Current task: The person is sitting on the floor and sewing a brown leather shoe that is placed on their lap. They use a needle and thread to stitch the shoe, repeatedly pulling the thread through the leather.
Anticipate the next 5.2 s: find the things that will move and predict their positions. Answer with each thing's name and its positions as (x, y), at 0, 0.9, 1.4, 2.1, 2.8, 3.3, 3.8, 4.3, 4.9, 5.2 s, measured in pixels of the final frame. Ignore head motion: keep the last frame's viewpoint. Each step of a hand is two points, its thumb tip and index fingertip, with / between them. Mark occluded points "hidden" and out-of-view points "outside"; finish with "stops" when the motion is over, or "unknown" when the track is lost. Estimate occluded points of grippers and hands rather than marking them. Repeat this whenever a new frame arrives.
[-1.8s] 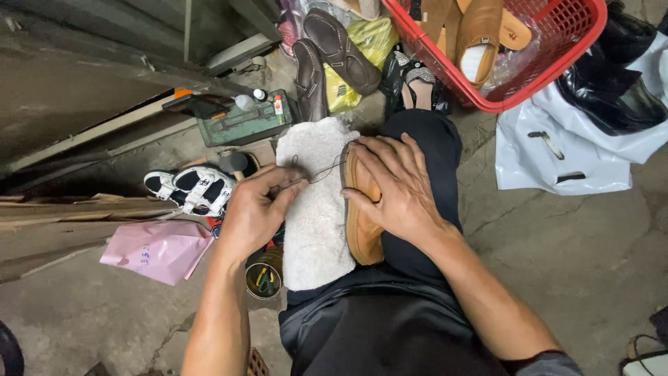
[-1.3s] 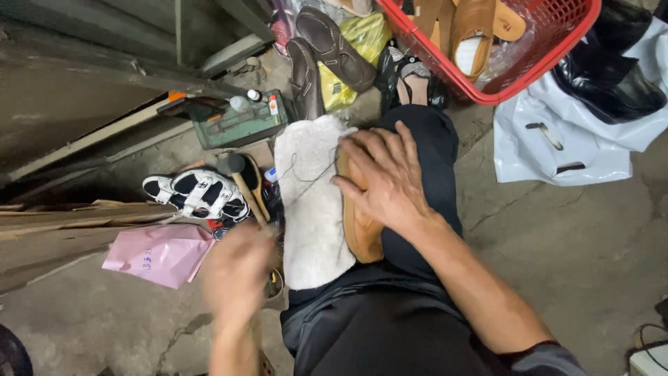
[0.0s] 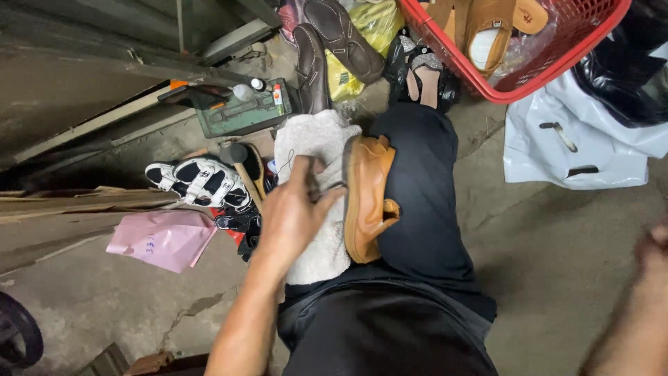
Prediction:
tan leather shoe: (368, 198) (368, 198) (350, 205) (362, 198) (362, 198) (362, 198) (362, 198) (362, 198) (354, 202) (355, 200)
wooden-handled stitching awl: hidden hidden (248, 231) hidden hidden hidden (110, 270) (132, 281) (228, 238) (288, 211)
dark sewing thread: (328, 167) (322, 174) (296, 166) (299, 168) (338, 161) (307, 169) (299, 179) (297, 176) (298, 186) (298, 186)
left hand: (349, 197)/(320, 172) (327, 179)/(327, 166) (224, 198)/(225, 182) (259, 228)/(252, 220) (320, 165)/(323, 125) (235, 208)/(249, 217) (50, 249)/(80, 261) (65, 253)/(92, 282) (230, 209)/(222, 193) (318, 188)/(326, 181)
right hand: (645, 236)/(654, 228) (383, 170)/(380, 171) (321, 193)/(320, 129) (367, 211)/(383, 154) (504, 132)/(498, 151) (437, 166)/(437, 156) (451, 166)/(459, 186) (530, 171)/(506, 212) (384, 190)/(370, 177) (381, 194)/(364, 187)

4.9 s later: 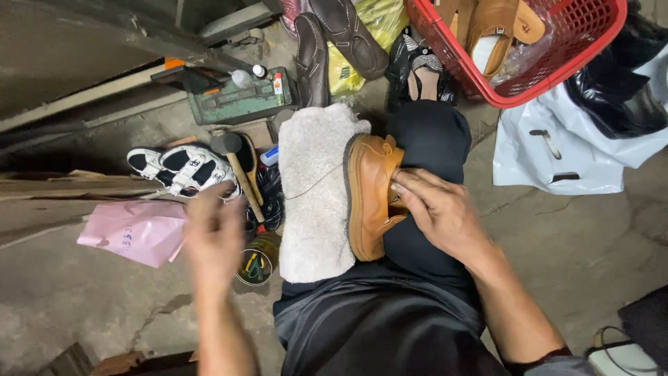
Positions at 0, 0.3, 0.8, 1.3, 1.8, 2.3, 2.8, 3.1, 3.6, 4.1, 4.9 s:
tan leather shoe: (372, 196) (373, 194) (375, 192) (366, 196) (371, 197) (374, 196) (389, 178) (383, 191) (383, 191) (383, 191) (365, 200)
wooden-handled stitching awl: (243, 228) (313, 202) (309, 204) (306, 205) (331, 193) (321, 189) (347, 159) (340, 169) (323, 193) (323, 193) (327, 171)
dark sewing thread: (314, 183) (314, 183) (314, 183) (314, 183) (314, 183) (314, 183) (365, 205) (400, 220) (465, 248) (466, 235) hidden
left hand: (236, 198)/(229, 181) (339, 181)/(346, 173) (323, 173)/(333, 162) (310, 212)/(314, 180) (324, 213)/(337, 195) (322, 207)/(343, 189) (345, 181)/(362, 173) (310, 180)/(327, 176) (472, 263)/(502, 225) (420, 205)/(417, 213) (320, 183)/(324, 185)
right hand: (404, 186)/(390, 172) (400, 190)/(382, 182) (405, 200)/(388, 199) (357, 190)/(358, 174) (363, 189)/(359, 179) (359, 187)/(355, 180) (368, 177)/(363, 171) (456, 171)/(435, 174) (476, 262)/(454, 258) (499, 256)/(483, 250) (373, 172)/(369, 186)

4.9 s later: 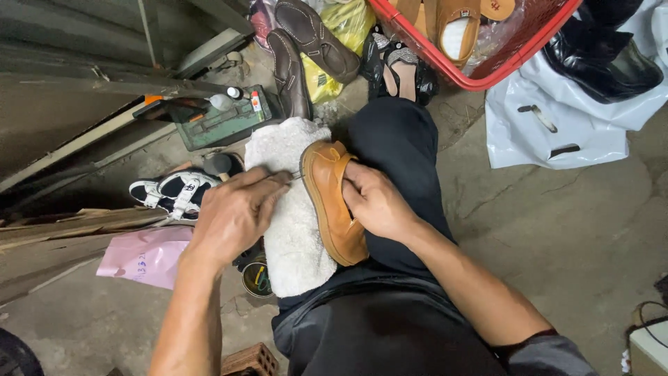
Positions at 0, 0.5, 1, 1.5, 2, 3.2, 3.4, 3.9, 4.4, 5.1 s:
tan leather shoe: (334, 203) (334, 197) (337, 199) (343, 199) (345, 200) (345, 200) (345, 200) (345, 200) (345, 200) (341, 219)
wooden-handled stitching awl: (282, 181) (283, 173) (263, 188) (246, 201) (257, 213) hidden hidden (261, 243) hidden hidden
dark sewing thread: hidden hidden hidden (292, 176) (296, 175) (282, 181) (277, 186) (297, 173) (296, 177) hidden
left hand: (283, 193)/(291, 193) (292, 178)/(300, 175) (312, 180)/(296, 182) (287, 205)/(250, 207) (294, 208)/(277, 208) (142, 274)/(166, 294) (143, 268)/(145, 265) (256, 199)/(265, 195) (279, 197)/(278, 188) (291, 221)/(282, 195)
right hand: (338, 174)/(336, 189) (338, 181)/(337, 189) (355, 180)/(349, 194) (376, 186)/(356, 185) (391, 172)/(386, 150) (367, 216)/(376, 156) (392, 215)/(385, 211) (527, 128)/(530, 143) (477, 158)/(493, 143) (322, 198)/(321, 149)

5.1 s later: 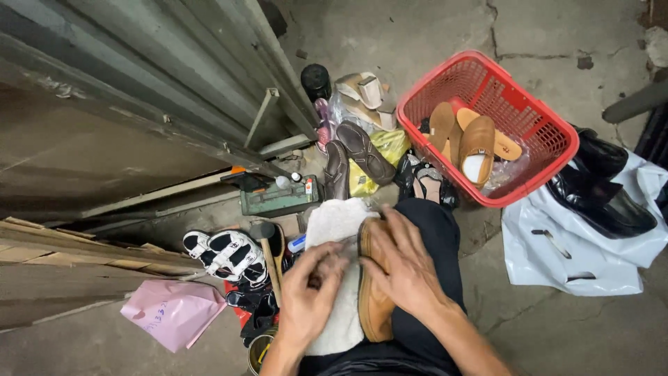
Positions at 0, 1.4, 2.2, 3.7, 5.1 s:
tan leather shoe: (376, 282) (385, 269) (385, 269) (376, 260) (382, 258)
left hand: (343, 266)/(339, 245) (350, 284)/(354, 282) (343, 270)/(333, 239) (342, 256)/(357, 245) (348, 259)/(365, 251)
right hand: (364, 260)/(371, 220) (457, 255)/(456, 248) (412, 250)/(413, 270) (400, 265)/(389, 252) (410, 271)/(395, 276)

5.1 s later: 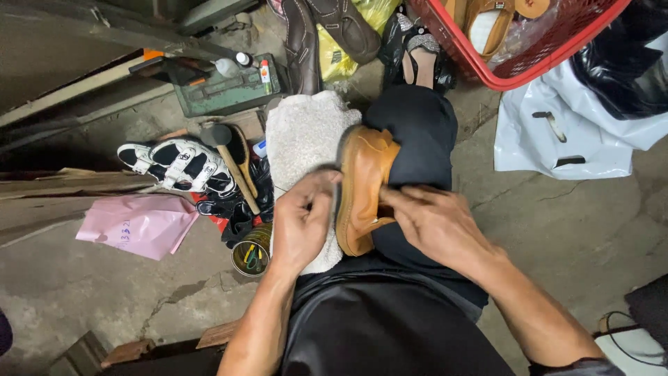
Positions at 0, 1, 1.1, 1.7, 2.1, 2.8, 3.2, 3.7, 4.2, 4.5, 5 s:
tan leather shoe: (364, 190) (357, 194) (357, 193) (358, 194) (362, 185) (423, 244) stops
wooden-handled stitching awl: hidden (313, 201) (312, 200) (298, 193) (322, 169) (293, 217) stops
dark sewing thread: hidden (321, 217) (321, 217) (321, 217) hidden hidden hidden hidden hidden (392, 247) hidden
left hand: (320, 189)/(342, 176) (307, 214)/(320, 195) (308, 217)/(319, 198) (304, 210)/(328, 196) (328, 190)/(342, 178) (418, 243)/(423, 235) (427, 248)/(422, 234) (400, 209)/(407, 181) (352, 202)/(365, 200) (489, 282)/(475, 167) (417, 177)/(413, 125)
right hand: (400, 199)/(380, 204) (354, 183)/(348, 177) (353, 183)/(347, 177) (351, 191)/(347, 194) (359, 186)/(355, 183) (543, 224)/(513, 229) (434, 262)/(420, 259) (429, 213)/(417, 204) (454, 229)/(439, 216) (516, 251)/(466, 222) (503, 238)/(481, 227)

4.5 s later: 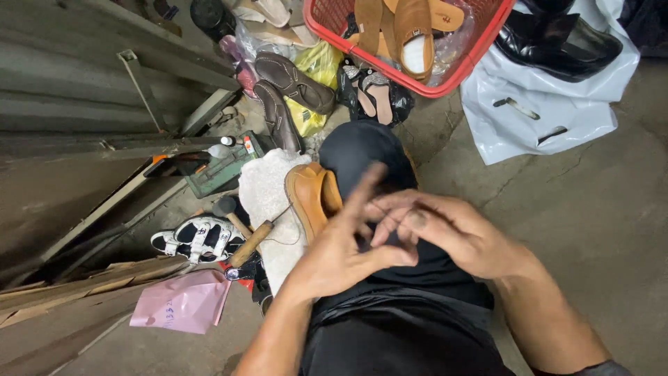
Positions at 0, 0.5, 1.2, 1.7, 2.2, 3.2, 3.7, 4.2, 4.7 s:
tan leather shoe: (313, 201) (313, 201) (313, 201) (313, 201) (299, 216) (290, 216) (279, 215) (284, 235) (286, 233)
wooden-handled stitching awl: (257, 238) (257, 238) (257, 238) (257, 238) (255, 231) (251, 219) (242, 234) hidden hidden
dark sewing thread: (286, 239) hidden hidden hidden (279, 234) (282, 232) (272, 216) (260, 238) (272, 233)
left hand: (411, 256)/(382, 165) (316, 185)/(298, 148) (329, 225)/(335, 222) (336, 223)/(343, 218) (268, 221)/(277, 213) (285, 218)/(259, 226) (282, 230)/(254, 242) (288, 266)/(265, 274) (272, 218)/(276, 212)
right hand: (408, 220)/(370, 209) (442, 218)/(424, 215) (376, 236)/(364, 220) (435, 260)/(417, 269) (329, 203)/(319, 201) (312, 198)/(306, 191) (328, 199)/(321, 188) (282, 202)/(281, 199) (286, 200)/(281, 197)

